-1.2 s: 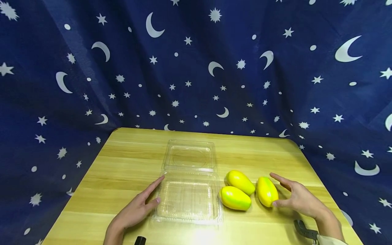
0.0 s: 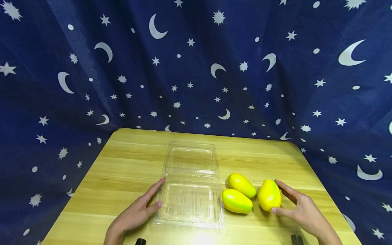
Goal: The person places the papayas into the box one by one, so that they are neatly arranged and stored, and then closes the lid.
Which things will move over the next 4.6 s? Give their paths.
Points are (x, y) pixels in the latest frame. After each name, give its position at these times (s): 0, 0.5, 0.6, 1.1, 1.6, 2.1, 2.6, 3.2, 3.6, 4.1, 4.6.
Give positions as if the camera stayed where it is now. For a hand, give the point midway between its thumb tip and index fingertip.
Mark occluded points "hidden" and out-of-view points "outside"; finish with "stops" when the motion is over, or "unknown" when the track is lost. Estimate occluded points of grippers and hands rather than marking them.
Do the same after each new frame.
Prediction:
yellow papaya: (269, 195) (261, 189) (258, 186) (240, 181) (226, 176) (210, 175) (197, 180) (181, 193) (176, 198) (171, 201) (172, 201)
right hand: (279, 197) (270, 189) (267, 188) (248, 183) (234, 177) (218, 176) (203, 181) (185, 194) (179, 200) (174, 202) (177, 201)

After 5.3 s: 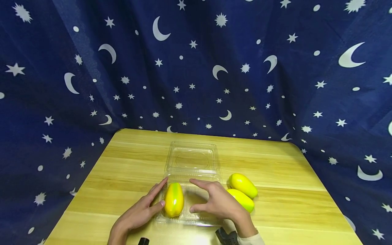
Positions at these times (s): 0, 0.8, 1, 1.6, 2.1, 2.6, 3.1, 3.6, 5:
right hand: (193, 198) (222, 197) (232, 196) (259, 193) (265, 189) (260, 188) (256, 189) (256, 189) (264, 186)

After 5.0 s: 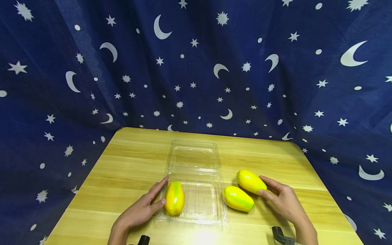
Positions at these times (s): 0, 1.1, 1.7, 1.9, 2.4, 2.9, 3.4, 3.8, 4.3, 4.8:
yellow papaya: (251, 182) (248, 182) (229, 191) (222, 194) (208, 202) (202, 206) (200, 207) (199, 207) (200, 207) (204, 207)
right hand: (264, 185) (262, 186) (242, 194) (235, 197) (219, 204) (212, 206) (210, 207) (209, 208) (209, 210) (211, 206)

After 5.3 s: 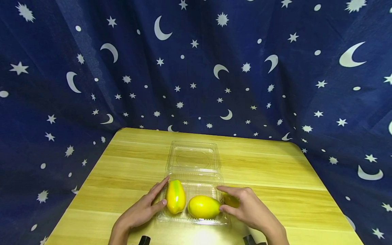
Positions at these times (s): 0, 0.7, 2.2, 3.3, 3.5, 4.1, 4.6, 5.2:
yellow papaya: (232, 199) (232, 199) (239, 199) (243, 196) (244, 194) (236, 186) (225, 181) (215, 180)
right hand: (221, 201) (245, 197) (253, 203) (256, 199) (257, 197) (250, 189) (238, 185) (227, 182)

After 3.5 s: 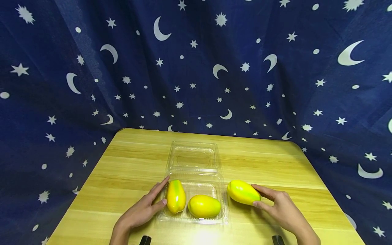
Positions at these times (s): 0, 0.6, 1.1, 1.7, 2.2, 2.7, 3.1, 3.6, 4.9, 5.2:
yellow papaya: (244, 193) (236, 185) (225, 181) (215, 179) (206, 183) (203, 185) (201, 186) (201, 186) (206, 186) (206, 186)
right hand: (257, 196) (250, 188) (238, 184) (227, 181) (217, 184) (213, 186) (210, 187) (210, 188) (229, 169) (227, 167)

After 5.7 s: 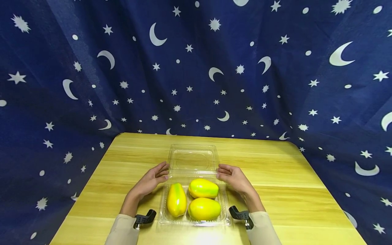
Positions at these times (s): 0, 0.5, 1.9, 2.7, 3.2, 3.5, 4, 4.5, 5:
clear plastic clamshell box: (194, 186) (194, 184) (195, 194) (196, 197) stops
left hand: (170, 170) (171, 170) (169, 177) (170, 176) (168, 183) (167, 193) (167, 208) (167, 220) (168, 228)
right hand: (222, 172) (222, 171) (228, 173) (233, 191) (233, 195) (233, 196) (232, 199) (233, 216) (231, 228)

